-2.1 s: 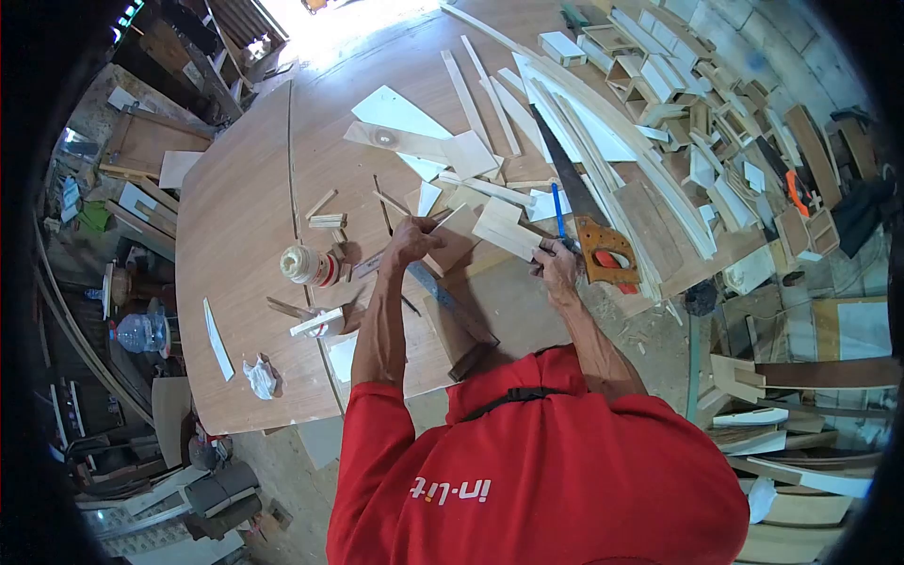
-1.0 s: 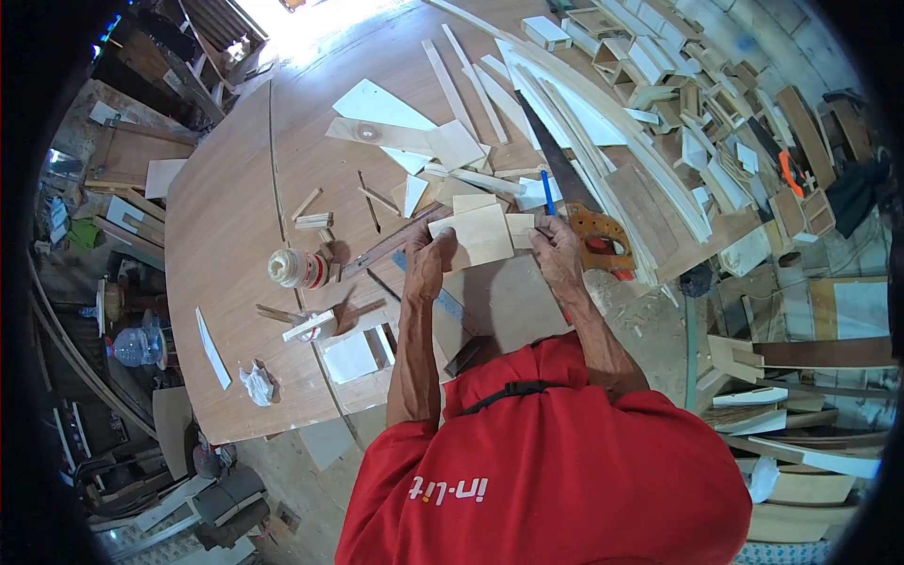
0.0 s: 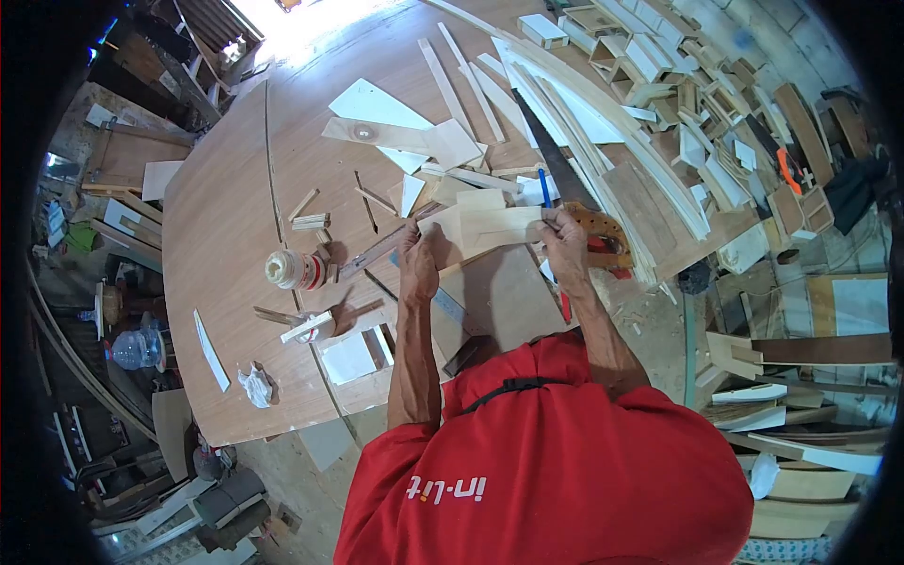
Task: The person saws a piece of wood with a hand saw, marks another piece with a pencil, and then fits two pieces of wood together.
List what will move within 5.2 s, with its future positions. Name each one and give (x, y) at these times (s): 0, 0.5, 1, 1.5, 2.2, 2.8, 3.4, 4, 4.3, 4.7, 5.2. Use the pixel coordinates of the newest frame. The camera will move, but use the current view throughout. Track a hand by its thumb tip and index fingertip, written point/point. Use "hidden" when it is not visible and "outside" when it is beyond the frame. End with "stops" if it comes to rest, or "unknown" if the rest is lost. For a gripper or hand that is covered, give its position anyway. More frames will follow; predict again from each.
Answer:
rectangular plywood panel with white back: (446, 236) (460, 222) (462, 224) (462, 225) (465, 223) (468, 223) (465, 226) (474, 228) (491, 221) stops
notched plywood piece: (496, 223) (490, 236) (493, 238) (494, 238) (495, 236) (498, 237) (495, 238) (500, 248) (507, 247) (511, 243) (512, 238)
left hand: (434, 221)/(439, 218) (459, 224)/(458, 213) (461, 237)/(459, 216) (462, 237)/(458, 209) (465, 240)/(471, 220) (471, 234)/(473, 221) (466, 239)/(469, 225) (473, 241)/(477, 236) (471, 231)/(487, 219) (473, 235)/(473, 200) (504, 272)/(475, 196)
right hand: (538, 223)/(535, 213) (521, 233)/(518, 225) (523, 233)/(522, 218) (524, 232)/(524, 215) (523, 234)/(525, 215) (526, 233)/(527, 215) (527, 232)/(528, 215) (517, 245)/(514, 231) (531, 238)/(525, 229) (535, 235)/(528, 229) (536, 233)/(529, 230)

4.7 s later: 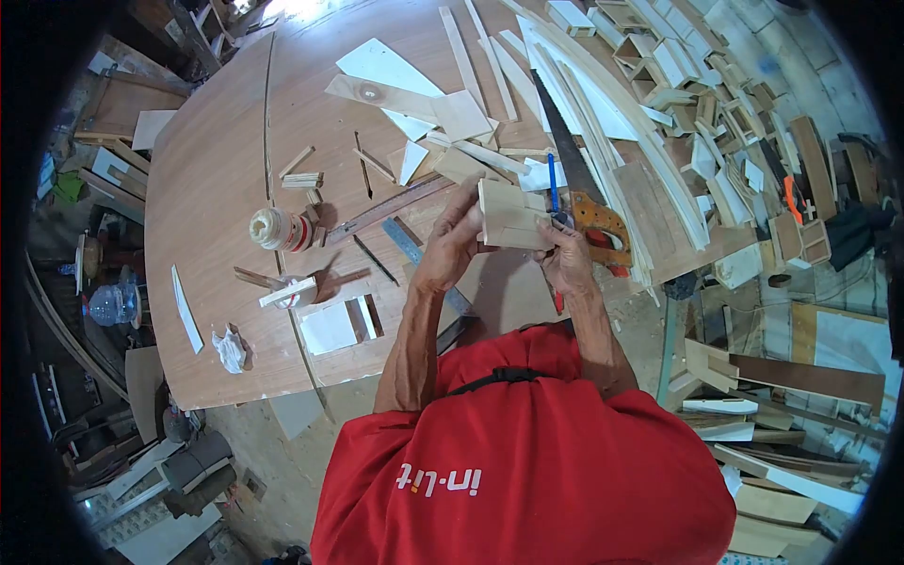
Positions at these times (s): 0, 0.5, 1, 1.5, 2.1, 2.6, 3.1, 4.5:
rectangular plywood panel with white back: (503, 201) (504, 199) (504, 198) (498, 207) (489, 194) (492, 196) (492, 206) (483, 210)
left hand: (482, 213)/(483, 176) (510, 256)/(488, 172) (507, 258)/(484, 172) (490, 224)/(495, 211) (481, 208)/(458, 184) (483, 209)/(464, 188) (485, 216)/(484, 205) (470, 218)/(471, 198)
right hand: (542, 221)/(534, 213) (544, 219)/(536, 215) (544, 220)/(537, 212) (543, 228)/(540, 209) (533, 221)/(556, 183) (535, 222)/(556, 185) (537, 226)/(549, 187) (528, 250)/(539, 198)

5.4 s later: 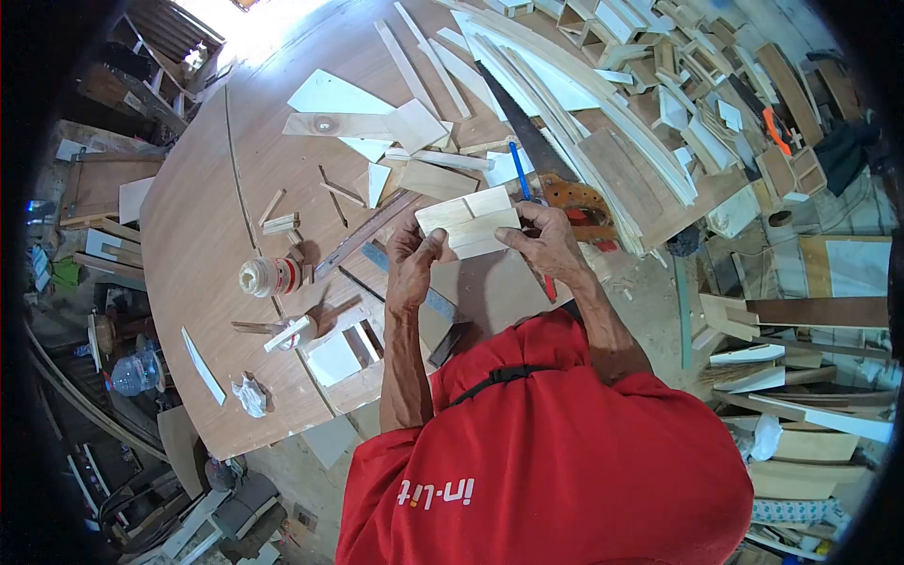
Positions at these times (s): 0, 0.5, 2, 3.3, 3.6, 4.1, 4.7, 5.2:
rectangular plywood panel with white back: (446, 215) (456, 218) (474, 245) (428, 264) (378, 279) (364, 294) (343, 341) (370, 315)
notched plywood piece: (475, 232) (481, 237) (488, 256) (436, 267) (388, 275) (375, 288) (353, 333) (393, 301)
dark pencil: (362, 284) (362, 284) (362, 284) (362, 284) (362, 284) (362, 284) (332, 280) (358, 232)
left hand: (439, 232)/(440, 216) (448, 235)/(448, 221) (468, 277)/(466, 263) (412, 281)/(417, 268) (379, 293)/(374, 287) (370, 314)/(366, 302) (346, 353)/(338, 341) (357, 336)/(353, 307)
right hand: (499, 235)/(497, 220) (502, 240)/(495, 216) (498, 258)/(493, 240) (489, 220)/(501, 226) (435, 223)/(439, 225) (430, 228)/(437, 232) (365, 291)/(365, 285) (413, 225)/(418, 233)

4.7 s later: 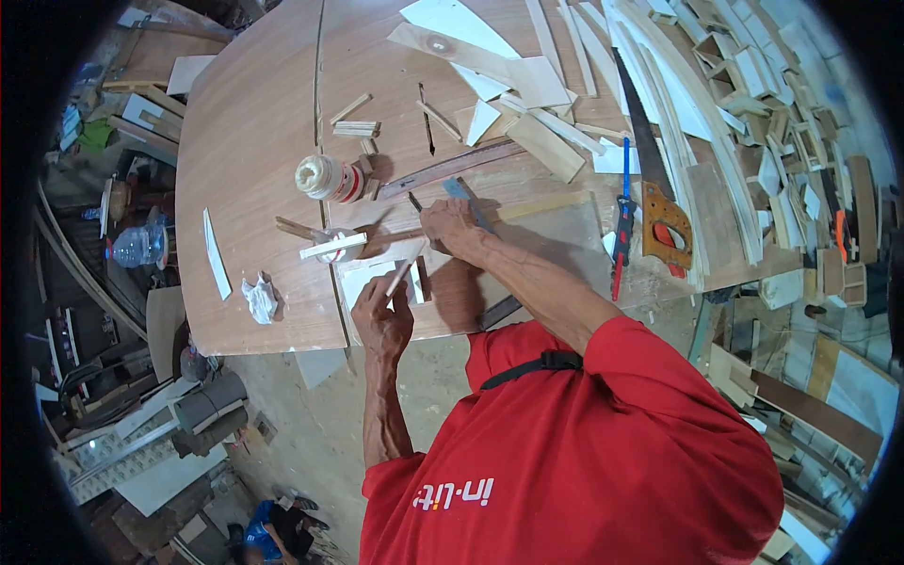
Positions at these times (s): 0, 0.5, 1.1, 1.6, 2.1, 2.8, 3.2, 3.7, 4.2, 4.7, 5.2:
rectangular plywood panel with white back: (401, 274) (449, 257) (500, 247) (514, 242) (517, 241) (520, 244) (520, 244) (522, 244) (489, 232) (513, 223) (525, 223)
notched plywood piece: (415, 268) (481, 250) (531, 253) (541, 244) (544, 243) (546, 247) (534, 242) (521, 236) (507, 231) (542, 240) (548, 244)
dark pencil: (417, 205) (551, 174) (582, 200) (588, 204) (600, 208) (607, 212) (580, 227) (585, 211) (620, 214) (599, 224) (598, 225)
left hand: (400, 288)/(395, 272) (426, 274)/(436, 243) (469, 261)/(490, 233) (485, 255)/(502, 229) (489, 252)/(504, 227) (489, 252)/(508, 230) (493, 253)/(507, 234) (493, 252)/(512, 232) (505, 245)/(504, 233) (540, 247)/(538, 239) (549, 251)/(548, 240)
right hand: (432, 227)/(433, 220) (537, 181)/(537, 191) (565, 215)/(563, 213) (572, 219)/(576, 212) (589, 211)/(587, 211) (592, 214)/(593, 215) (568, 237)/(571, 235) (574, 217)/(572, 221) (609, 203)/(598, 197) (584, 214)/(575, 205) (579, 218)/(574, 213)

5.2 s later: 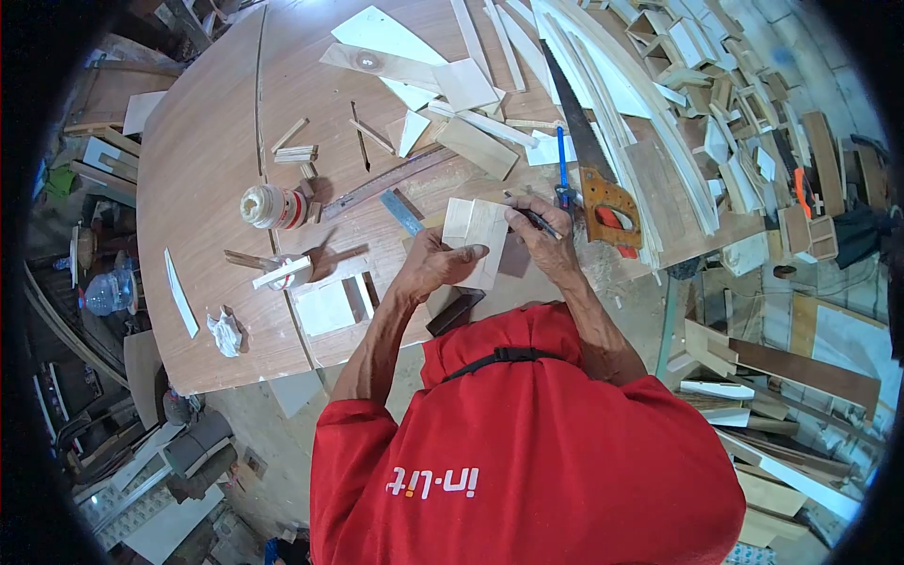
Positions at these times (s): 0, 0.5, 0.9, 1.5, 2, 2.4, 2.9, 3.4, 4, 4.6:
rectangular plywood panel with white back: (458, 226) (464, 226) (465, 210) (473, 221) (470, 223) (463, 221) (469, 226) (500, 235) (522, 215) (500, 244)
notched plywood piece: (483, 243) (492, 236) (500, 214) (505, 231) (505, 229) (496, 232) (500, 236) (506, 244) (529, 226) (511, 253)
dark pencil: (533, 218) (546, 217) (556, 215) (539, 224) (562, 211) (545, 224) (540, 226) (541, 234) (569, 222) (534, 232)
left hand: (484, 250)/(484, 239) (485, 248)/(484, 237) (471, 218)/(468, 209) (483, 227)/(481, 219) (478, 231)/(476, 223) (468, 227)/(467, 224) (477, 234)/(475, 229) (494, 251)/(480, 202) (497, 250)/(506, 214) (508, 269)/(509, 257)
right hand: (511, 213)/(507, 209) (523, 209)/(521, 202) (544, 201)/(538, 193) (531, 216)/(520, 214) (549, 204)/(545, 206) (533, 217)/(526, 214) (534, 218)/(530, 220) (509, 244)/(509, 222) (539, 221)/(536, 210) (513, 243)/(511, 227)

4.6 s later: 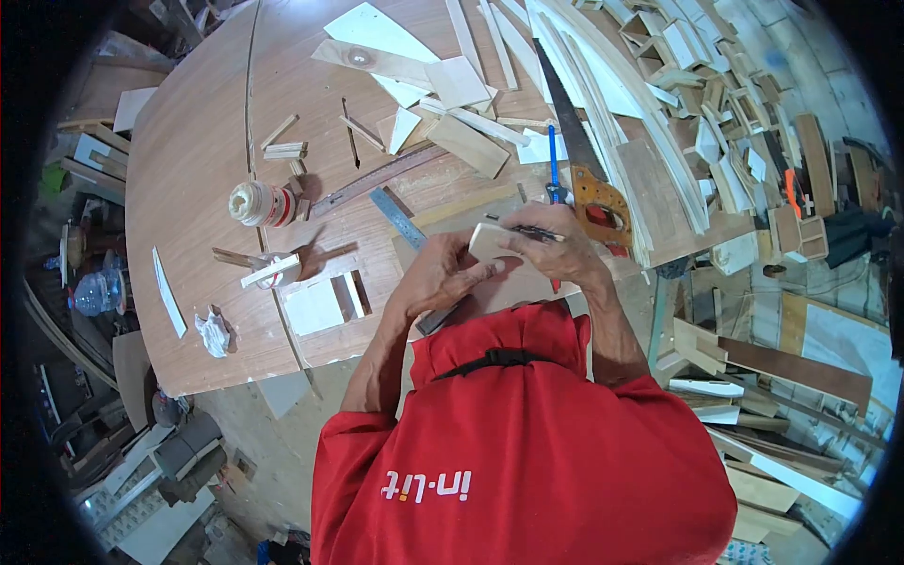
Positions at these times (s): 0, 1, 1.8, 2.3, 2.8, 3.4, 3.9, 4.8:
rectangular plywood panel with white back: (492, 242) (466, 224) (455, 205) (478, 210) (477, 204) (478, 205) stops
notched plywood piece: (503, 251) (499, 244) (498, 226) (539, 200) (528, 201) (454, 172) stops
dark pencil: (525, 230) (559, 238) (568, 227) (585, 217) (568, 228) (554, 227) stops
left hand: (500, 267)/(501, 255) (477, 237)/(476, 229) (452, 213)/(459, 224) (451, 209)/(456, 208) (448, 201)/(454, 187) (454, 203)/(452, 193) (447, 199)/(454, 183) (447, 198)/(456, 186)
right hand: (505, 241)/(502, 225) (548, 231)/(542, 231) (538, 218)/(537, 208) (562, 206)/(564, 196) (534, 210)/(533, 199) (523, 217)/(525, 203) (526, 219)/(528, 205) (530, 217)/(530, 209)

